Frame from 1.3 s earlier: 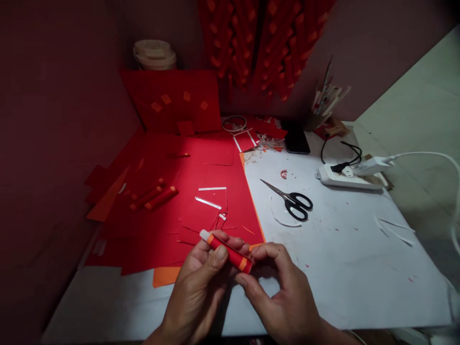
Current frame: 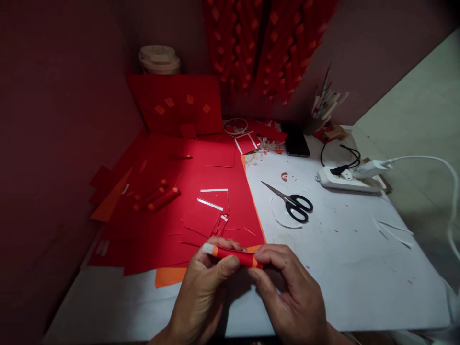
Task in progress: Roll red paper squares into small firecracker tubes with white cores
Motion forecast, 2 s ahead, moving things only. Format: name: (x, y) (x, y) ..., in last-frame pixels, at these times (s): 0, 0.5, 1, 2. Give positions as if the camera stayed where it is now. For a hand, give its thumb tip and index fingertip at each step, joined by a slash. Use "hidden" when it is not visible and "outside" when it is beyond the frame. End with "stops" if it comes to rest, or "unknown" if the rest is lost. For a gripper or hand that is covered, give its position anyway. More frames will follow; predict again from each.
left hand: (244, 255)/(232, 251) (243, 254)/(231, 251) (239, 259)/(231, 252) (237, 267)/(234, 253)
right hand: (258, 271)/(255, 263) (260, 276)/(252, 266) (261, 281)/(252, 275) (261, 277)/(254, 275)

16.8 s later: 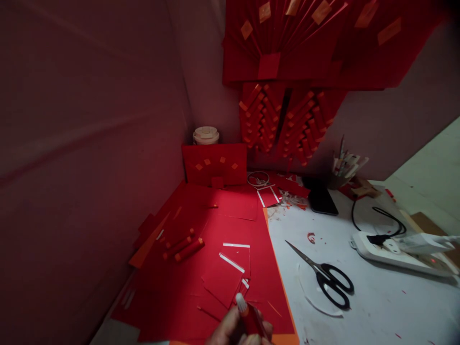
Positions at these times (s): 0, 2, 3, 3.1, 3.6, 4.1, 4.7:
red paper tube with orange bands and white core: hidden outside (256, 323) (257, 323) (265, 334) (263, 341) outside

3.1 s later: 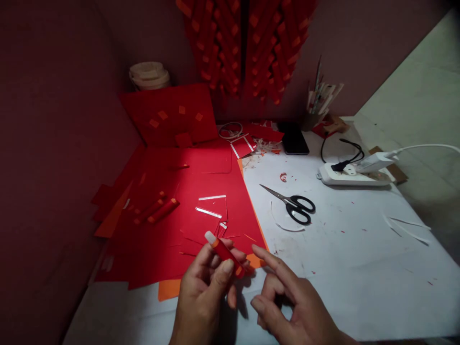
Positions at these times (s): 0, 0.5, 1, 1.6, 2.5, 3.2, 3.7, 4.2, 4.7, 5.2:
red paper tube with orange bands and white core: (226, 255) (234, 261) (232, 266) (231, 272) (225, 290) (231, 295) (234, 293) (235, 283) (234, 278) (240, 277)
left hand: (236, 259)/(232, 245) (241, 263)/(238, 253) (242, 270)/(233, 261) (246, 278)/(238, 270) (229, 295)/(229, 285) (231, 305)/(229, 289) (230, 305)/(230, 269) (229, 281)/(229, 267) (231, 275)/(232, 263) (249, 288)/(249, 269)
right hand: (255, 305)/(249, 247) (245, 297)/(258, 282) (250, 289)/(257, 280) (252, 290)/(255, 285) (244, 306)/(249, 269) (255, 309)/(256, 299) (263, 311)/(256, 300) (251, 308)/(258, 286) (250, 307)/(249, 293) (260, 294)/(246, 287)

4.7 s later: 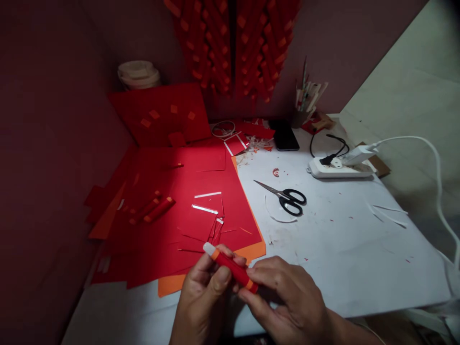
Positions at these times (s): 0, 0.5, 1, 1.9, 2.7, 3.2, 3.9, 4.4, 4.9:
red paper tube with orange bands and white core: (231, 267) (237, 266) (241, 275) (243, 274) (241, 275) (244, 275) (240, 272) (242, 279) (243, 279)
left hand: (228, 265)/(229, 254) (246, 276)/(245, 259) (242, 286)/(254, 264) (234, 282)/(249, 268) (233, 286)/(247, 263) (234, 284)/(249, 259) (233, 282)/(244, 260) stops
right hand: (247, 294)/(245, 279) (256, 280)/(243, 274) (256, 270)/(248, 272) (255, 268)/(244, 268) (251, 266)/(245, 267) (256, 266)/(246, 267) (255, 269)/(249, 269) (255, 268)/(247, 273) (256, 270)/(249, 276)

